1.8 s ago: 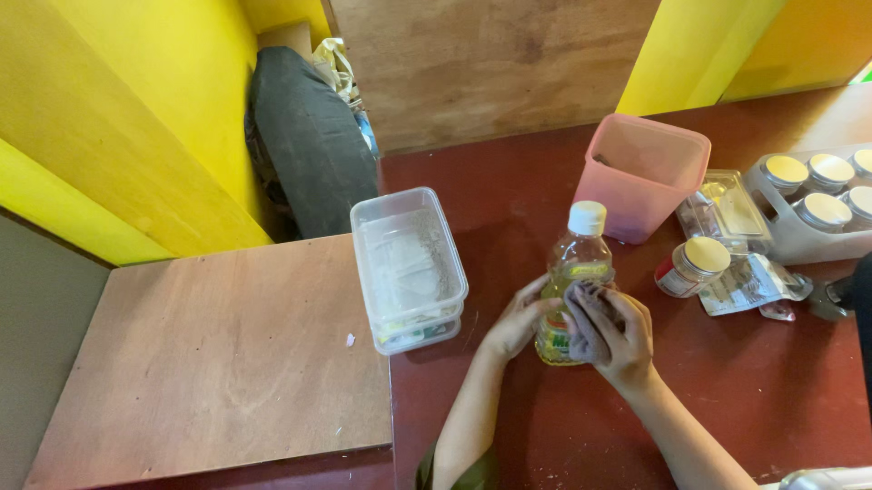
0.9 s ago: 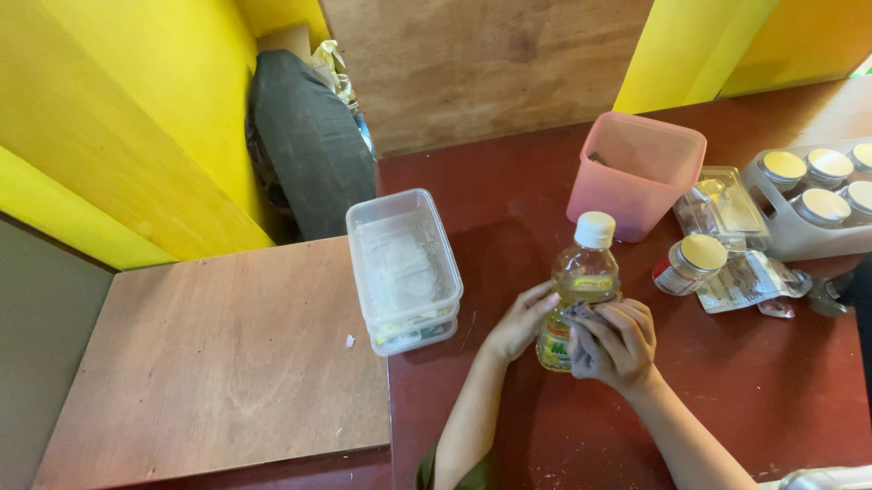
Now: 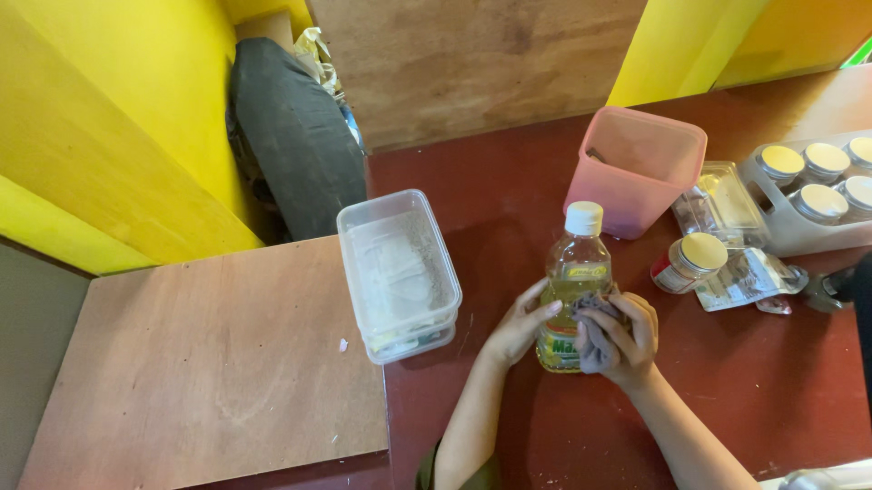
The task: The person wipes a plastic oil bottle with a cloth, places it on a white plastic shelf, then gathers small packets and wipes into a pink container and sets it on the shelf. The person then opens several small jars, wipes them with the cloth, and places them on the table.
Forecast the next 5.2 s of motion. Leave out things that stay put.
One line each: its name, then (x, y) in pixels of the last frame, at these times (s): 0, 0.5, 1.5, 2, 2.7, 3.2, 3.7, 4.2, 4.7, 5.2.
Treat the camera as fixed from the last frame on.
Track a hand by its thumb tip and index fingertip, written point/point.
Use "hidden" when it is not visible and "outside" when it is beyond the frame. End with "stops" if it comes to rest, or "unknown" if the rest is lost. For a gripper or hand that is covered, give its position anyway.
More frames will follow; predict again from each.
plastic oil bottle with white cap: (575, 289) (574, 292) (571, 296) (559, 291) (556, 283) (558, 293) (566, 297) (560, 290) stops
gray cloth: (595, 332) (604, 324) (609, 325) (594, 338) (587, 331) (604, 325) (617, 317) stops
right hand: (583, 318)/(586, 313) (590, 310)/(593, 304) (593, 313)/(596, 300) (578, 325)/(576, 310) (572, 318)/(570, 308) (593, 312)/(598, 308) (602, 299)/(610, 293) (594, 305)/(603, 306) (603, 299)/(607, 292) (597, 301)/(604, 301)

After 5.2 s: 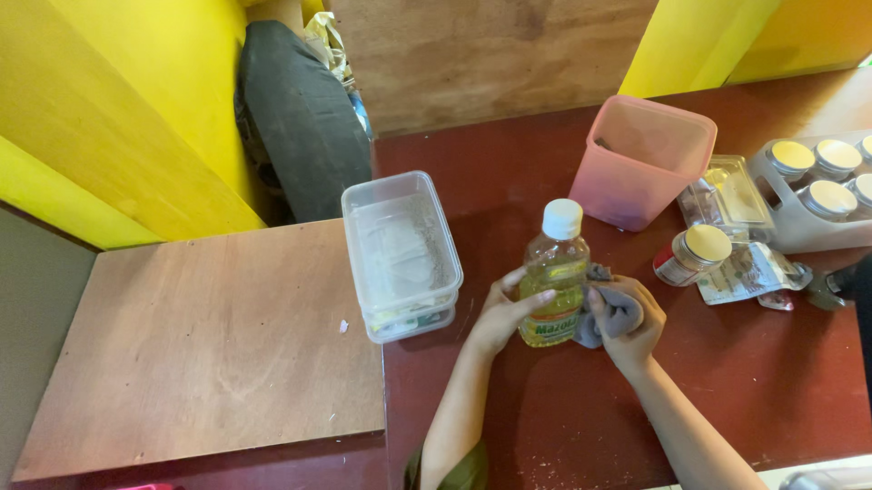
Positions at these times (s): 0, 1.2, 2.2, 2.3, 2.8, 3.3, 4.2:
plastic oil bottle with white cap: (555, 278) (554, 274) (522, 263) (523, 263) (554, 281) (583, 295) (596, 302)
gray cloth: (609, 308) (581, 332) (552, 317) (551, 317) (584, 309) (628, 290) (608, 284)
left hand: (551, 296)/(544, 268) (550, 294)/(550, 266) (515, 274)/(520, 255) (517, 274)/(522, 255) (553, 303)/(549, 274) (579, 316)/(575, 281) (591, 323)/(590, 283)
right hand: (592, 292)/(598, 292) (567, 320)/(565, 311) (553, 329)/(534, 308) (554, 331)/(532, 309) (576, 304)/(580, 287) (623, 284)/(635, 270) (580, 308)/(588, 262)

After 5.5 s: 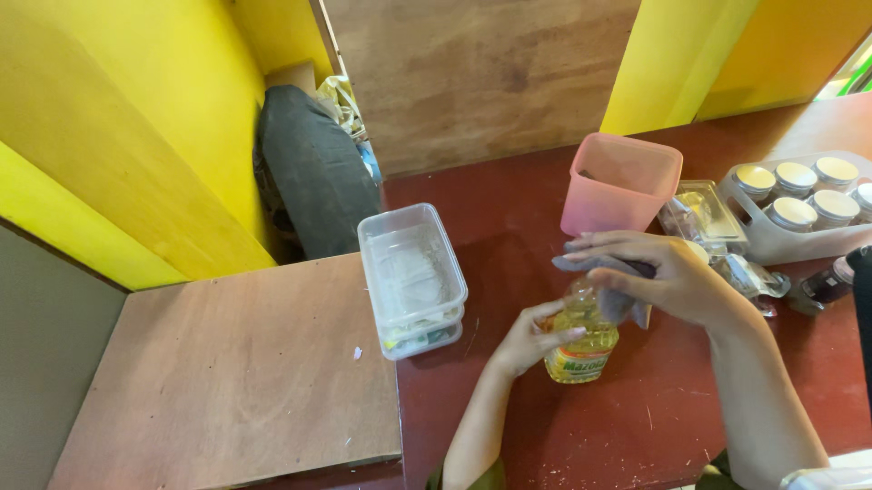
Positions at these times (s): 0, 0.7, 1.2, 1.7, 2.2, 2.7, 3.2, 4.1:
plastic oil bottle with white cap: (587, 318) (581, 324) (579, 336) (585, 339) (585, 338) (594, 340) stops
gray cloth: (616, 282) (588, 253) (574, 280) (626, 263) (605, 319) (605, 319) (605, 319) (679, 279)
left hand: (582, 333)/(586, 307) (592, 342)/(579, 292) (587, 353)/(594, 319) (596, 362)/(603, 320) (603, 360)/(606, 320) (610, 365)/(609, 320) (611, 362)/(610, 319) (619, 359)/(607, 298)
right hand: (595, 304)/(586, 278) (567, 234)/(586, 243) (544, 266)/(557, 272) (657, 226)/(640, 248) (593, 302)/(590, 247) (619, 291)/(593, 264) (672, 288)/(652, 233) (694, 274)/(697, 263)

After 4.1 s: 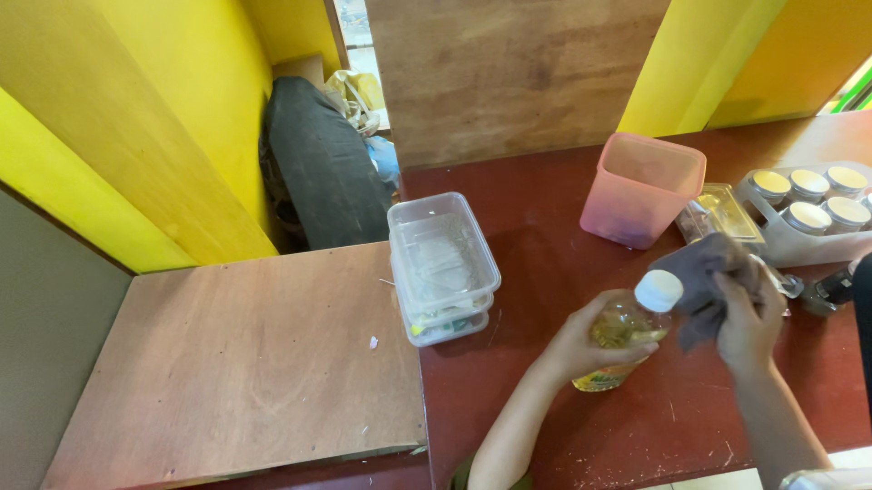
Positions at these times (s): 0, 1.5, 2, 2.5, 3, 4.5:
plastic oil bottle with white cap: (624, 333) (664, 311) (665, 310) (661, 303) (666, 303) (658, 295)
gray cloth: (708, 282) (721, 272) (741, 262) (738, 267) (765, 268) (687, 307)
left hand: (650, 356)/(635, 298) (643, 363)/(654, 310) (648, 366)/(662, 315) (643, 362)/(649, 306) (644, 361)/(655, 310) (641, 361)/(636, 303)
right hand: (721, 278)/(723, 269) (704, 259)/(726, 251) (747, 247)/(738, 248) (774, 258)/(753, 249) (812, 251)/(782, 247) (663, 323)/(678, 301)

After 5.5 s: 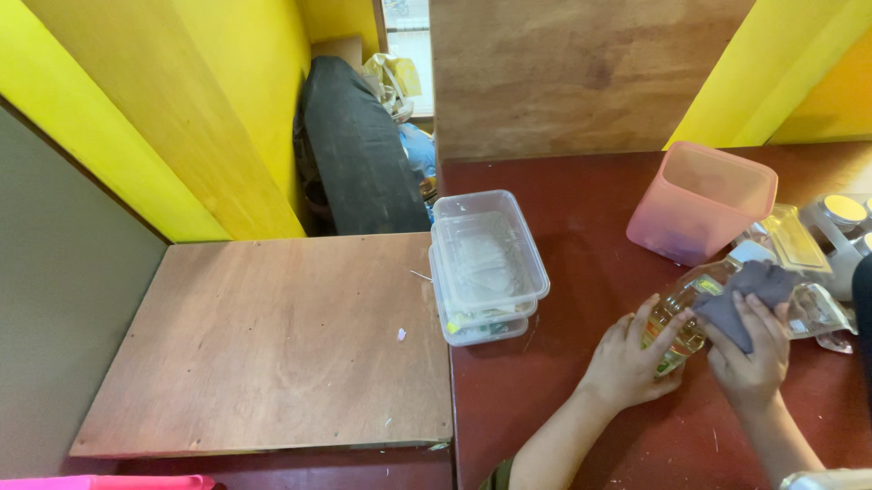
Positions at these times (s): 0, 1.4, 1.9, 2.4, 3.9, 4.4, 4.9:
plastic oil bottle with white cap: (696, 302) (678, 291) (674, 292) (673, 287) (636, 294) (678, 339) (682, 425)
gray cloth: (743, 304) (701, 293) (691, 298) (679, 298) (686, 307) stops
left hand: (679, 373)/(685, 317) (666, 364)/(661, 304) (664, 367)/(652, 300) (658, 364)/(643, 298) (641, 345)/(604, 300) (653, 369)/(652, 336) (646, 463)/(666, 445)
right hand: (722, 330)/(703, 319) (685, 314)/(679, 302) (663, 321)/(663, 308) (654, 326)/(656, 308) (627, 332)/(631, 299) (653, 354)/(667, 325) (657, 435)/(653, 407)

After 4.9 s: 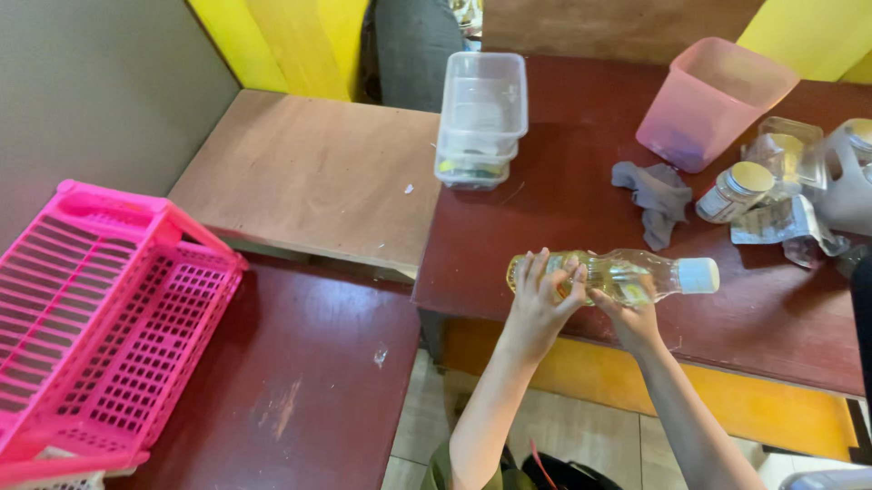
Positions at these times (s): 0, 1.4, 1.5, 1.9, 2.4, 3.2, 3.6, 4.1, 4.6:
plastic oil bottle with white cap: (610, 276) outside outside outside outside outside outside outside outside
left hand: (568, 294)/(585, 274) outside outside outside outside outside outside outside outside
right hand: (592, 292)/(597, 273) outside/(226, 455) outside/(206, 464) outside/(179, 480) outside outside outside outside outside

